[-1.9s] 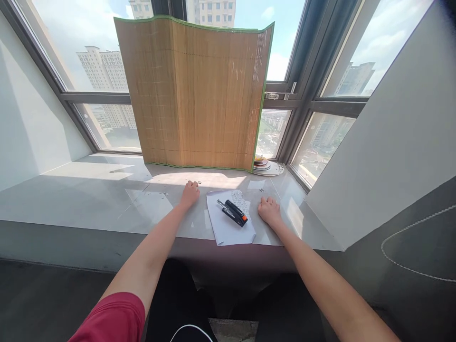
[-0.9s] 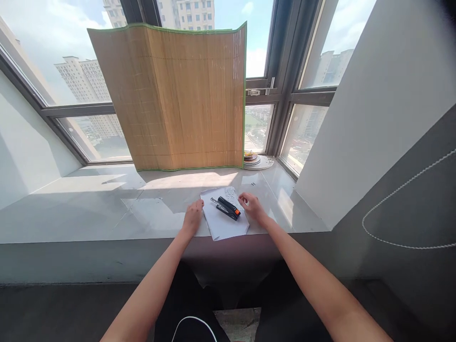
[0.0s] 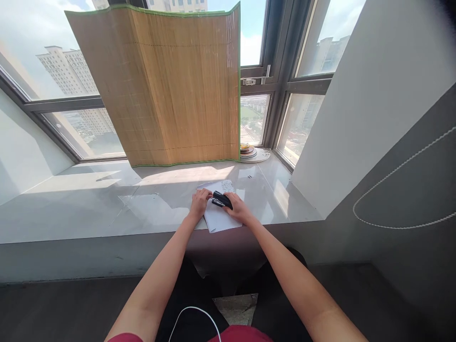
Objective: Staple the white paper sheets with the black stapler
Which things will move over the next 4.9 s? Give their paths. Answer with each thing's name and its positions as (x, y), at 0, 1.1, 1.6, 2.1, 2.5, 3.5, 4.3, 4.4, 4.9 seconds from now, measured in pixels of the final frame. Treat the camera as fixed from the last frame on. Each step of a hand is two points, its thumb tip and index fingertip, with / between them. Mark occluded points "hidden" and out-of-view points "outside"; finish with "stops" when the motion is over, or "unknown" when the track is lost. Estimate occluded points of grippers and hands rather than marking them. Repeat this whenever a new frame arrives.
black stapler: (222, 199) (222, 199) (222, 199) (222, 200) (226, 199) (262, 199) (253, 201) stops
white paper sheets: (220, 211) (220, 211) (220, 211) (220, 211) (220, 211) (222, 207) (219, 203) stops
left hand: (210, 195)/(213, 197) (211, 195)/(214, 196) (211, 195)/(213, 196) (206, 195)/(207, 192) (212, 196)/(210, 191) (215, 200)/(217, 201) (229, 210)/(231, 209) (235, 216)/(238, 211) (239, 222)/(243, 207)
right hand: (225, 207)/(222, 196) (225, 207)/(222, 196) (225, 206)/(222, 195) (225, 207)/(222, 196) (226, 203)/(226, 194) (260, 199)/(259, 192) (255, 202)/(246, 195) stops

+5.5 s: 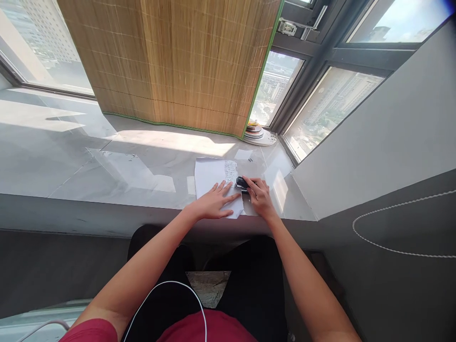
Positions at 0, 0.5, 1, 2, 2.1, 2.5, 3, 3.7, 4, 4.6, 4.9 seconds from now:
black stapler: (244, 185) (246, 187) (247, 187) (245, 189) (248, 188) (258, 184) (216, 170) (248, 177) (182, 171) stops
white paper sheets: (217, 183) (216, 182) (216, 182) (214, 181) (216, 180) (217, 187) (213, 188) (244, 194) (244, 194) (224, 190) (182, 183)
left hand: (233, 213)/(241, 195) (233, 210)/(241, 197) (232, 211)/(241, 198) (232, 210)/(240, 196) (231, 210)/(239, 196) (221, 188)/(222, 175) (143, 170)/(137, 164) (144, 171)/(138, 162) (144, 171)/(138, 162) (145, 172)/(139, 162) (137, 168)/(137, 162)
right hand: (250, 188)/(243, 177) (251, 189)/(243, 178) (251, 188)/(243, 178) (251, 191)/(237, 182) (254, 190)/(242, 180) (258, 187)/(259, 179) (218, 173)/(218, 172) (247, 180)/(250, 176) (256, 164)/(254, 157) (227, 161)/(228, 154) (188, 154)/(190, 147)

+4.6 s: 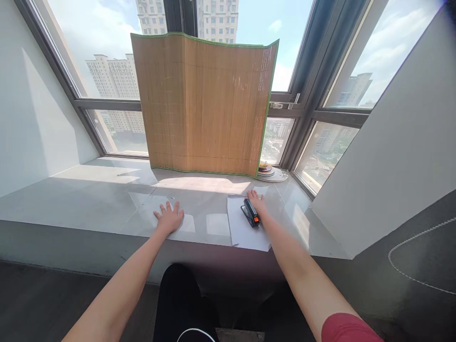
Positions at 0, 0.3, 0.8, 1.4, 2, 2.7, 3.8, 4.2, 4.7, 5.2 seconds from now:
black stapler: (250, 212) (250, 212) (250, 212) (250, 212) (244, 209) (241, 213) (232, 211) (222, 216) (241, 213) (249, 218)
white paper sheets: (248, 224) (212, 219) (208, 221) (244, 224) (248, 223) stops
left hand: (183, 210)/(177, 202) (177, 207)/(176, 202) (177, 207)/(174, 202) (178, 206)/(175, 203) (232, 222)/(232, 215) (226, 222)/(227, 217) (208, 204)/(214, 202) (210, 205)/(215, 202) (214, 209)/(215, 203) (223, 206)/(224, 204)
right hand: (247, 197)/(247, 191) (214, 193)/(215, 188) (211, 195)/(215, 186) (247, 197)/(248, 192) (247, 216)/(246, 210) (254, 208)/(247, 209) (237, 214)/(232, 210) (222, 219)/(217, 217) (244, 216)/(242, 212) (227, 218)/(219, 214)

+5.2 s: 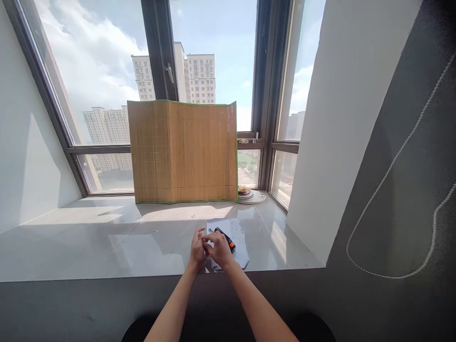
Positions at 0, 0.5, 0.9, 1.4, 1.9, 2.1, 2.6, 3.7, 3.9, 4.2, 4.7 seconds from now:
small strip of staples: (193, 217) (193, 217) (193, 217) (193, 217) hidden hidden hidden hidden hidden (210, 237) (210, 237)
left hand: (203, 232)/(205, 231) (200, 231)/(205, 230) (208, 232)/(211, 239) (198, 228)/(200, 228) (194, 227)/(199, 225) (195, 235)/(198, 238) (202, 230)/(200, 235) (214, 235)/(219, 234) (215, 237)/(220, 233) (216, 238)/(218, 237) (218, 240)/(217, 239)
right hand: (207, 244)/(200, 241) (211, 237)/(207, 238) (253, 219)/(249, 217) (255, 232)/(251, 234) (256, 235)/(252, 235) (256, 234)/(251, 235) (227, 244)/(228, 236) (233, 241)/(229, 235) stops

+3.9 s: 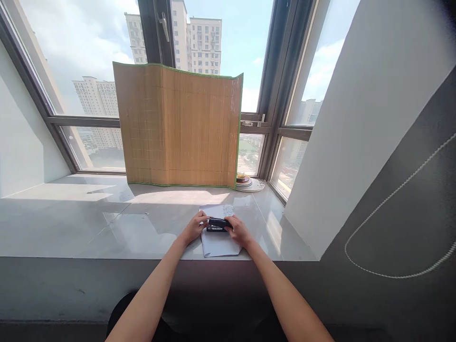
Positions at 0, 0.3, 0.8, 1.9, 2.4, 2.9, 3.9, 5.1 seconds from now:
white paper sheets: (220, 235) (220, 235) (220, 235) (220, 235) (220, 235) (220, 235) (220, 235) (245, 237)
left hand: (208, 223)/(214, 219) (209, 224)/(211, 223) (211, 226)/(210, 225) (211, 226)/(210, 225) (212, 227)/(212, 226) (211, 225)/(212, 223) (208, 223)/(206, 216) (200, 219)/(201, 220)
right hand: (227, 228)/(223, 222) (227, 229)/(223, 222) (227, 228)/(223, 222) (226, 229)/(222, 223) (226, 227)/(223, 221) (227, 226)/(224, 219) (224, 218)/(222, 215) (237, 209)/(245, 202)

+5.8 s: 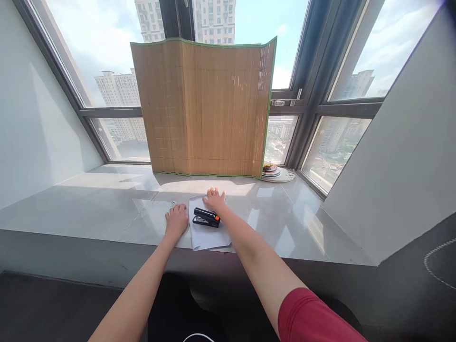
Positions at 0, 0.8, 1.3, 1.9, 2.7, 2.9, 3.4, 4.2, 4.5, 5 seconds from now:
black stapler: (207, 218) (207, 218) (207, 218) (250, 213) (254, 216) (254, 216) (253, 216) (240, 207) (219, 213) (221, 213)
white paper sheets: (209, 226) (256, 230) (252, 227) stops
left hand: (183, 213)/(186, 209) (183, 212)/(186, 210) (232, 213)/(235, 208) (225, 215)/(233, 213) (227, 216)/(233, 213) (227, 216)/(233, 213) (225, 211)/(230, 209) (201, 201)/(212, 197) stops
right hand: (204, 197)/(209, 189) (249, 200)/(254, 192) (253, 194)/(251, 195) (256, 219)/(255, 212) (277, 210)/(267, 212) (272, 210)/(267, 219) (272, 210)/(276, 224) (241, 211)/(238, 209) (225, 216)/(216, 214) (227, 218)/(217, 214)

